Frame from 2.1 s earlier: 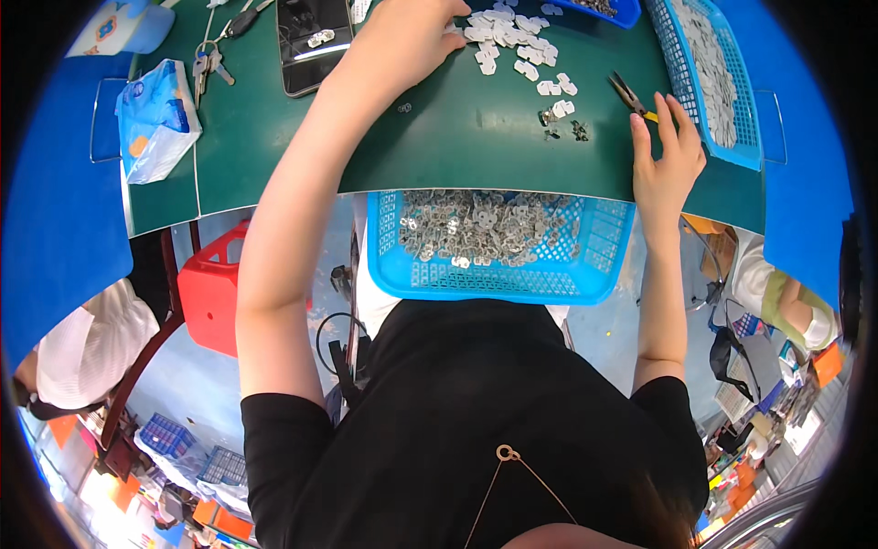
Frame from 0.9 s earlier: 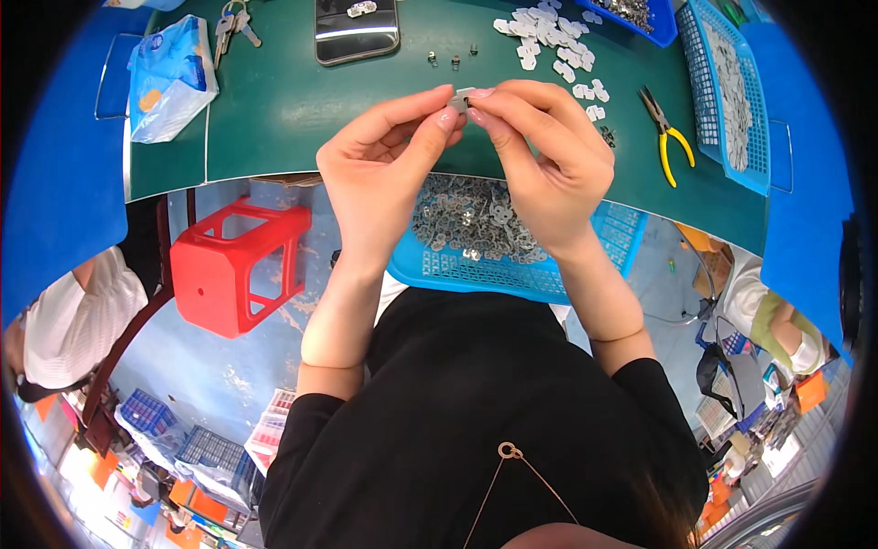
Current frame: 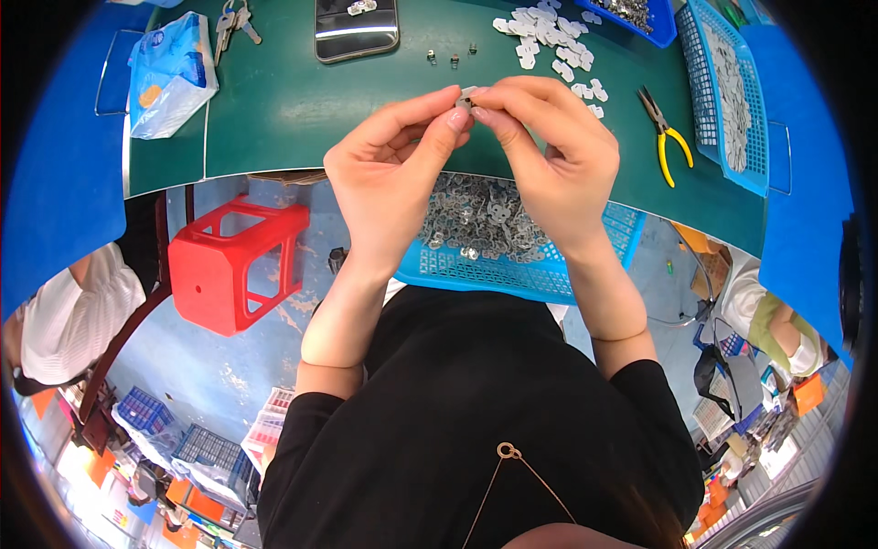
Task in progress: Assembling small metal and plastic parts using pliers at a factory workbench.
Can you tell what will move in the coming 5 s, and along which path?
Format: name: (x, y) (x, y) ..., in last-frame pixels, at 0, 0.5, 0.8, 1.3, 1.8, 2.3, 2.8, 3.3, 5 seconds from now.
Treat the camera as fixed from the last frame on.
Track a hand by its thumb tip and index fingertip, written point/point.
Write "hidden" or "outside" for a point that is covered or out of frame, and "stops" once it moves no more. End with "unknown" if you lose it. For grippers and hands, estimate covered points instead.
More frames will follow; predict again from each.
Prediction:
yellow-handled pliers: (663, 129) (663, 129) (663, 129) (663, 129) (663, 129) (663, 129) (663, 129) (663, 129) (615, 195)
flat white plastic piece: (466, 95) (478, 105) (507, 130) (527, 138) (522, 137) (532, 139) (535, 136) (528, 139) (533, 183)
small metal clip: (464, 104) (481, 118) (490, 126) (504, 138) (500, 139) (517, 148) (523, 150) hidden hidden
small dark metal clip: (579, 135) (579, 135) (579, 135) (575, 136) (566, 143) (550, 141) (548, 137) (534, 146) hidden
left hand: (458, 117)/(452, 88) (461, 129)/(461, 97) (482, 150)/(481, 125) (507, 146)/(504, 123) (509, 152)/(497, 125) (522, 162)/(507, 137) (529, 164)/(516, 144) (516, 156)/(502, 149) (521, 189)/(512, 192)
right hand: (488, 111)/(482, 94) (498, 131)/(479, 115) (508, 157)/(506, 135) (584, 148)/(593, 135) (574, 155)/(577, 142) (562, 152)/(563, 135) (551, 145)/(561, 135) (542, 161)/(545, 143) (641, 211)/(640, 176)

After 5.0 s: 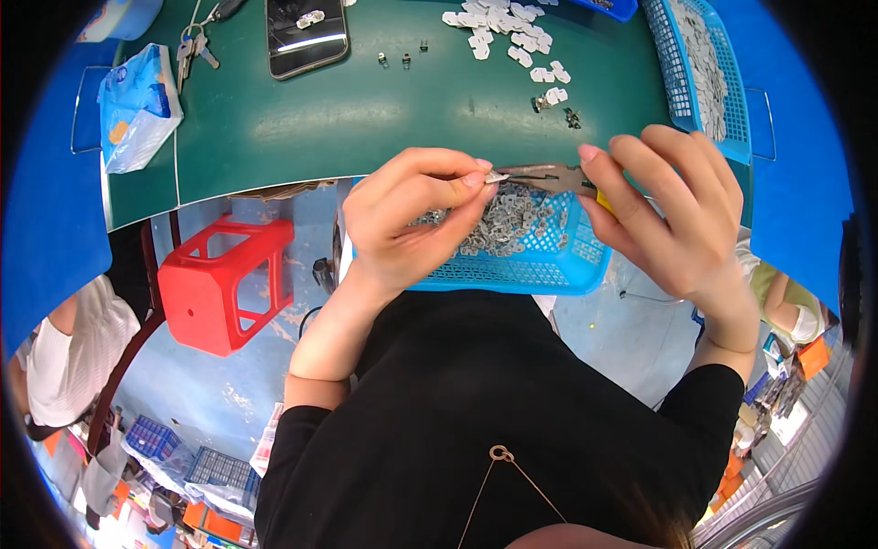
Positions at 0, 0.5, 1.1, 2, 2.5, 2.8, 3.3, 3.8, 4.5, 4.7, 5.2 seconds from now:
yellow-handled pliers: (580, 180) (590, 180) (577, 183) (635, 108) stops
flat white plastic piece: hidden hidden hidden hidden hidden (386, 15) (392, 82) (417, 74) (458, 105) (480, 111) (500, 128)
small metal clip: (424, 47) (424, 47) (424, 47) hidden hidden (420, 52) (398, 89) (409, 89) (441, 107) (465, 115) (486, 129)
left hand: (483, 184)/(472, 188) (476, 196)/(469, 174) (482, 192)/(482, 173) (476, 39)/(477, 21) (483, 6)/outside (387, 26)/(388, 10) (380, 101)/(376, 87) (406, 110)/(396, 90) (442, 118)/(431, 94) (462, 124)/(454, 97) (484, 139)/(475, 112)
right hand: (613, 193)/(605, 156) (615, 195)/(602, 149) (611, 199)/(593, 154) (629, 119)/(641, 103) (481, 76)/(473, 52) (433, 55)/(421, 43) (415, 104)/(408, 76) (430, 103)/(418, 79) (564, 127)/(567, 105) (586, 139)/(593, 126) (572, 143)/(579, 129)

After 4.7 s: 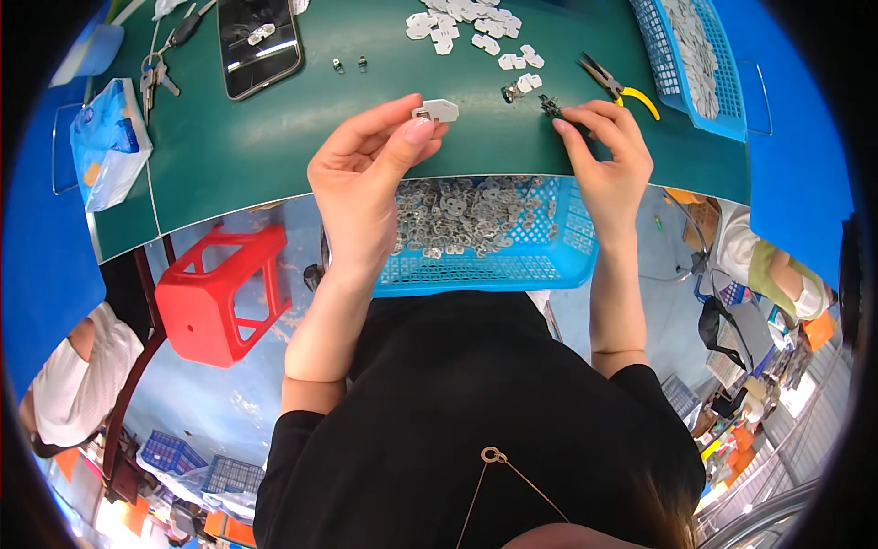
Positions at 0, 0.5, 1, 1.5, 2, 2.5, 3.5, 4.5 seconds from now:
yellow-handled pliers: (619, 92) (619, 92) (619, 92) (619, 92) (619, 92) (619, 92) (582, 175) (601, 190)
flat white plastic piece: (439, 110) (463, 124) (485, 133) (480, 134) (486, 135) (472, 138) (470, 177) (475, 189)
small metal clip: (421, 117) (448, 128) (471, 139) (471, 147) hidden hidden hidden hidden
small dark metal clip: (554, 114) (538, 115) (522, 133) (490, 138) (484, 144) (483, 146) hidden hidden
left hand: (420, 126)/(411, 97) (446, 139)/(436, 110) (473, 152)/(461, 122) (474, 160)/(461, 133) (477, 163)/(464, 139) (461, 154)/(444, 147) (464, 194)/(448, 192) (464, 214)/(454, 195)
right hand: (565, 125)/(570, 110) (550, 130)/(555, 114) (528, 154)/(535, 137) (506, 152)/(496, 140) (508, 155)/(498, 140) (543, 135)/(569, 98) (601, 188)/(591, 136) (613, 204)/(616, 148)

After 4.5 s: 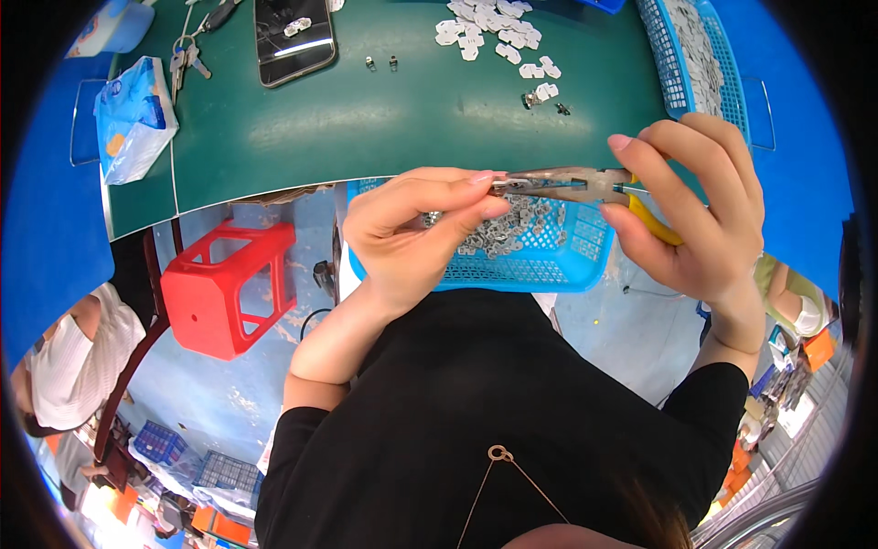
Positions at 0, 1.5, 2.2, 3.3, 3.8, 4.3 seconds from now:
yellow-handled pliers: (613, 185) (586, 194) (597, 189) (585, 193) (609, 149) (626, 97)
flat white plastic piece: (498, 183) hidden (498, 180) hidden (500, 202) hidden
left hand: (485, 205)/(479, 186) (486, 196)/(491, 179) (485, 194)/(482, 169) (471, 189)/(484, 171) (492, 209)/(490, 186) (453, 36)/(461, 18)
right hand: (623, 201)/(627, 147) (609, 216)/(611, 170) (617, 208)/(619, 155) (607, 206)/(617, 163) (613, 174)/(619, 130) (615, 99)/(633, 77)

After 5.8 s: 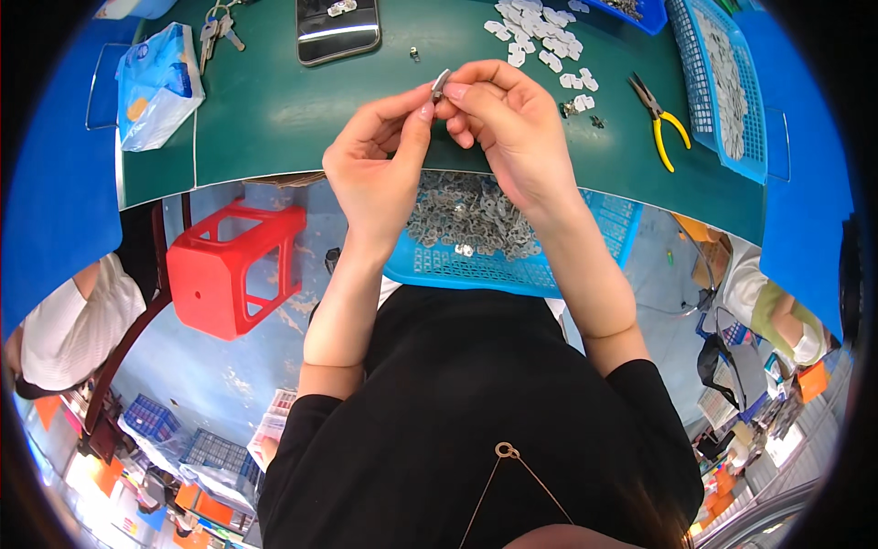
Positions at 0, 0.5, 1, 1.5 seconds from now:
flat white plastic piece: (440, 81) (455, 84) (500, 104) (530, 126)
small metal clip: (436, 95) (456, 97) hidden hidden
small dark metal clip: hidden hidden (595, 119) (561, 131)
left hand: (425, 109)/(421, 88) (445, 110)/(433, 89) (484, 117)/(479, 99) (511, 137)/(510, 117)
right hand: (457, 86)/(450, 80) (471, 93)/(470, 85) (603, 128)/(610, 113) (571, 144)/(570, 125)

